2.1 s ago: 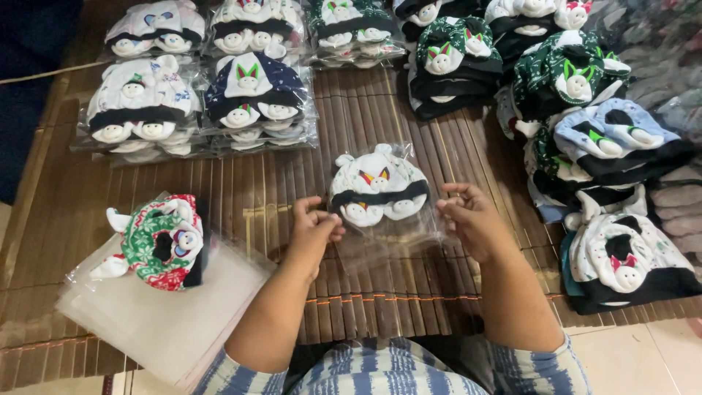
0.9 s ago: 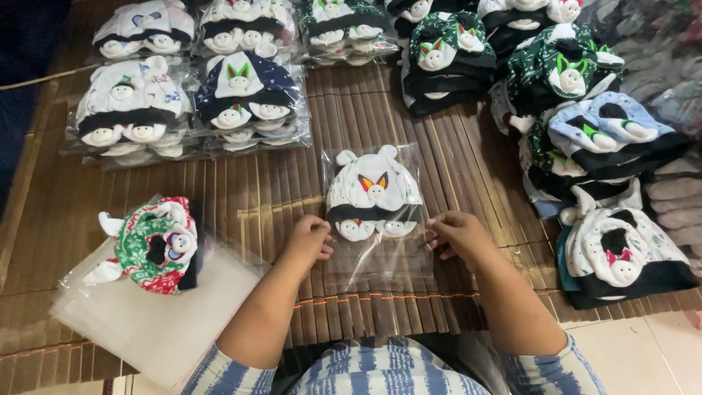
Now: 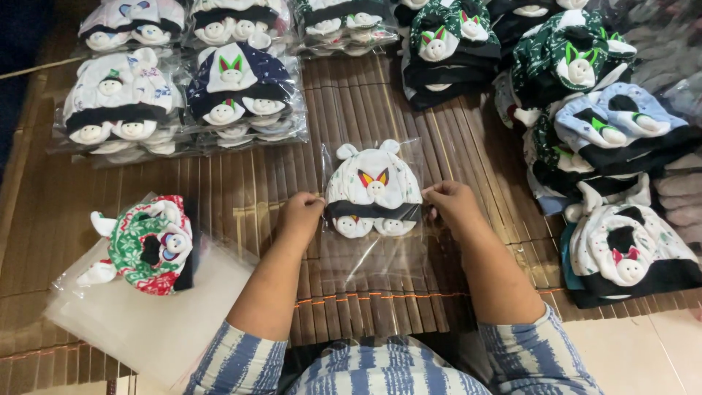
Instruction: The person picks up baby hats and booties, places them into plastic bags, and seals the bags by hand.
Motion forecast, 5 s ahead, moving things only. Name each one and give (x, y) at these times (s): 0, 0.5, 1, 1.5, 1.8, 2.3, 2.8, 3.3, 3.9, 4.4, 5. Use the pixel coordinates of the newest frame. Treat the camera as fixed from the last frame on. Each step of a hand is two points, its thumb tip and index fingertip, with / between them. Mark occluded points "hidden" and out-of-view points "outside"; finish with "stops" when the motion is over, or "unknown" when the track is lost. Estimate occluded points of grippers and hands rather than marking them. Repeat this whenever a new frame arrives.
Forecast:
left hand: (323, 203)/(322, 205) (336, 184)/(331, 162) (373, 183)/(367, 150) (374, 186)/(368, 153) (372, 188)/(366, 153) (338, 177)/(336, 162) (332, 237)/(329, 233) (330, 237)/(330, 234) (335, 240)/(331, 233) (330, 234)/(321, 213) (327, 234)/(322, 218)
right hand: (429, 195)/(426, 193) (418, 172)/(429, 157) (381, 183)/(379, 151) (380, 186)/(377, 153) (378, 185)/(377, 154) (439, 162)/(435, 157) (440, 230)/(439, 231) (441, 230)/(441, 228) (439, 232)/(440, 230) (441, 226)/(440, 223) (444, 226)/(446, 219)

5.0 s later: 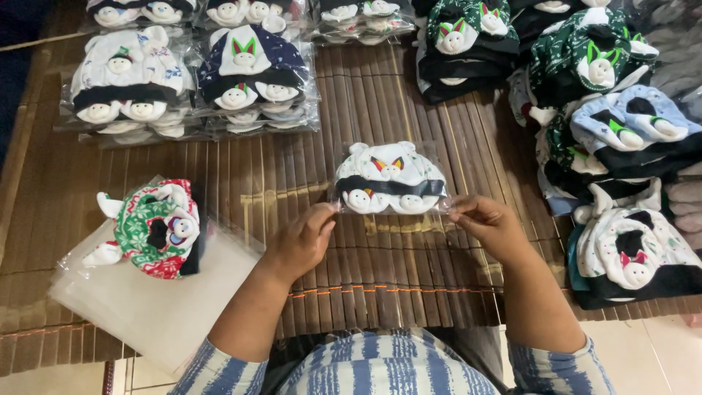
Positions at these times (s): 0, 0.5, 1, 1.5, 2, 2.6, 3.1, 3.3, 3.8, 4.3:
left hand: (335, 224)/(332, 207) (324, 245)/(339, 214) (327, 240)/(333, 212) (385, 161)/(381, 129) (388, 162)/(383, 132) (387, 162)/(382, 136) (384, 166)/(381, 139) (384, 165)/(380, 138) (374, 158)/(363, 133) (341, 151)/(350, 135)
right hand: (452, 220)/(455, 213) (443, 237)/(442, 228) (449, 229)/(452, 220) (391, 166)/(403, 136) (391, 166)/(398, 135) (391, 165)/(396, 139) (390, 166)/(394, 141) (391, 166)/(395, 141) (388, 166)/(403, 138) (395, 160)/(409, 130)

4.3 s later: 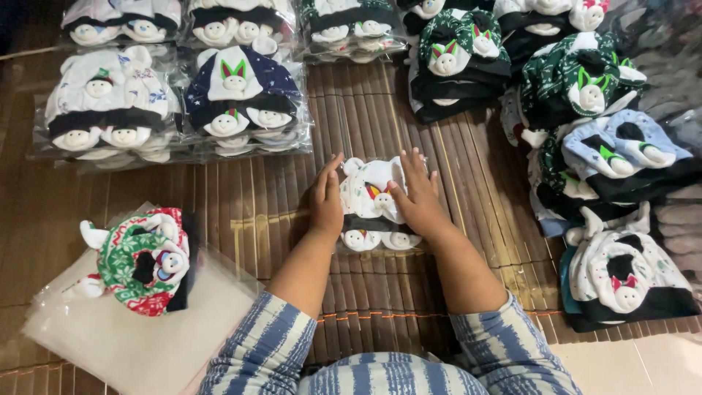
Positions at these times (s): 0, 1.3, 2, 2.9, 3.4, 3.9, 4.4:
white hat and booties set in clear bag: (377, 204) (383, 207) (381, 213) (381, 213) (384, 193) (391, 29) (349, 1)
left hand: (332, 173)/(342, 156) (348, 227)/(353, 228) (320, 204)/(363, 225) (345, 229)/(344, 217) (348, 205)/(342, 191) (333, 206)/(336, 188) (327, 204)/(331, 185)
right hand: (388, 183)/(401, 151) (368, 260)/(356, 210) (371, 262)/(364, 220) (452, 233)/(453, 216) (416, 216)/(423, 196) (429, 52)/(439, 30) (382, 6)/(385, 0)

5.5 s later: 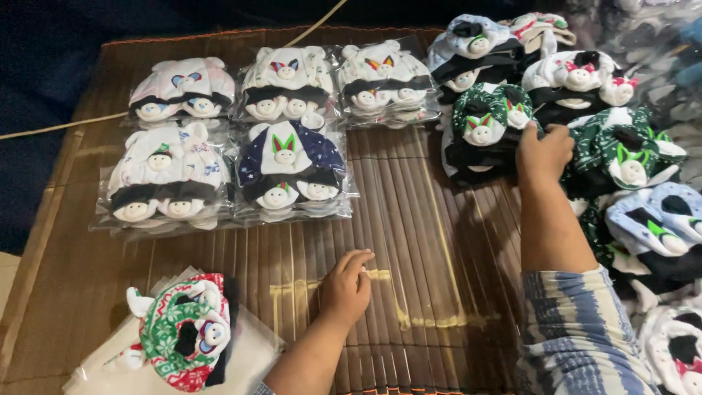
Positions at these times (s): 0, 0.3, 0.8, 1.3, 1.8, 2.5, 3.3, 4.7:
green and white baby hat: (493, 128) (493, 128) (490, 128) (498, 112) (423, 188) (395, 287) (397, 294) (396, 286)
green bootie with bunny face: (517, 108) (517, 108) (514, 100) (517, 84) (453, 148) (430, 290) (441, 299) (481, 290)
green bootie with bunny face: (479, 117) (479, 117) (477, 119) (486, 109) (405, 177) (394, 303) (393, 307) (327, 287)
left hand: (361, 274)/(370, 255) (359, 274)/(372, 258) (360, 274)/(374, 258) (361, 275)/(371, 256) (365, 271)/(373, 250) (362, 263)/(350, 243) (336, 280)/(308, 269) (337, 320)/(338, 289)
right hand: (532, 123)/(550, 129) (516, 106)/(550, 131) (489, 118)/(538, 111) (513, 94)/(538, 76) (421, 161)/(457, 129) (425, 301)/(442, 286) (426, 305)/(445, 287) (459, 288)/(509, 262)

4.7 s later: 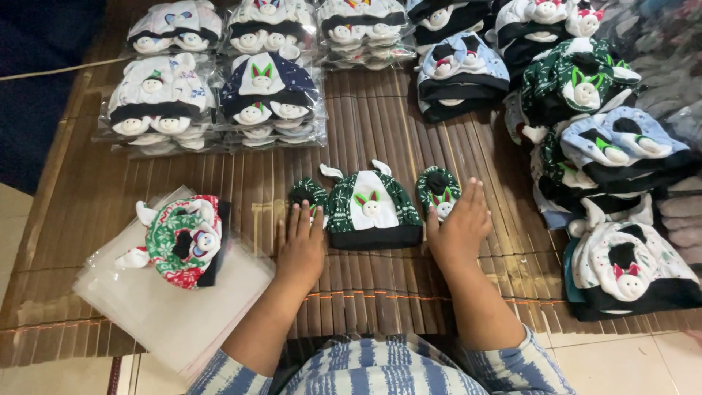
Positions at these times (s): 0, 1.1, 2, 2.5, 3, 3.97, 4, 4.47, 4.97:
green and white baby hat: (373, 208) (386, 209) (371, 187) (374, 193) (377, 193) (385, 187) (385, 186) (386, 191) (381, 191)
green bootie with bunny face: (439, 193) (440, 184) (440, 184) (435, 186) (449, 193) (409, 214) (410, 214) (407, 223) (405, 220)
left hand: (320, 238)/(320, 208) (350, 219)/(353, 213) (343, 211)/(347, 202) (371, 214)/(373, 207) (377, 213)/(378, 203) (384, 199)/(389, 191) (384, 201)/(390, 194) (375, 219)/(382, 208) (370, 221)/(376, 209)
right hand: (430, 210)/(473, 180) (436, 218)/(416, 208) (394, 211)/(387, 203) (437, 232)/(426, 198) (464, 206)/(459, 189) (399, 236)/(395, 216) (400, 236)/(396, 219) (422, 231)/(412, 218) (418, 226)/(413, 218)

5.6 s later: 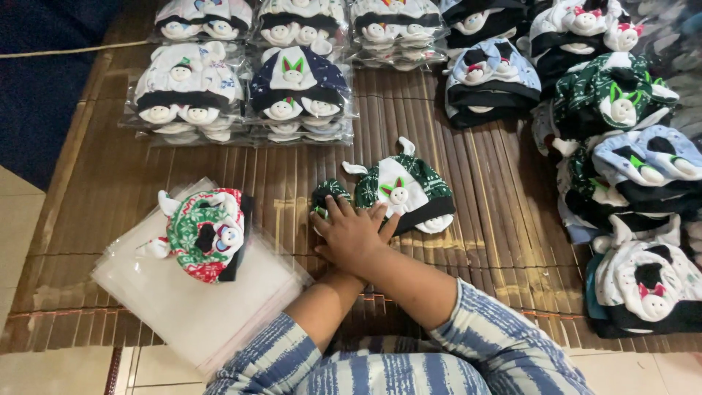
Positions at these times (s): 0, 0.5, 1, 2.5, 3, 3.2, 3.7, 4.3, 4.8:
green and white baby hat: (404, 192) (422, 184) (400, 189) (404, 184) (397, 185) (395, 185) (400, 192) (400, 195) (402, 187)
green bootie with bunny face: (434, 223) (434, 223) (434, 223) (434, 223) (427, 220) (426, 220) (425, 234) (427, 236) hidden
green bootie with bunny face: (328, 200) (362, 193) (465, 201) (396, 216) (392, 224) (385, 223) (382, 230) (386, 234) hidden
left hand: (393, 232)/(397, 213) (386, 240)/(388, 225) (388, 221)/(384, 214) (377, 213)/(382, 210) (365, 230)/(362, 203) (360, 221)/(365, 197) (359, 216)/(371, 209) (366, 220)/(369, 231) (397, 212)/(396, 196)
right hand: (322, 246)/(317, 212) (385, 191)/(376, 179) (494, 203)/(491, 201) (391, 248)/(385, 228) (438, 214)/(438, 195) (441, 211)/(442, 205) (448, 233)/(445, 220) (447, 233)/(434, 219) (405, 213)/(399, 191)

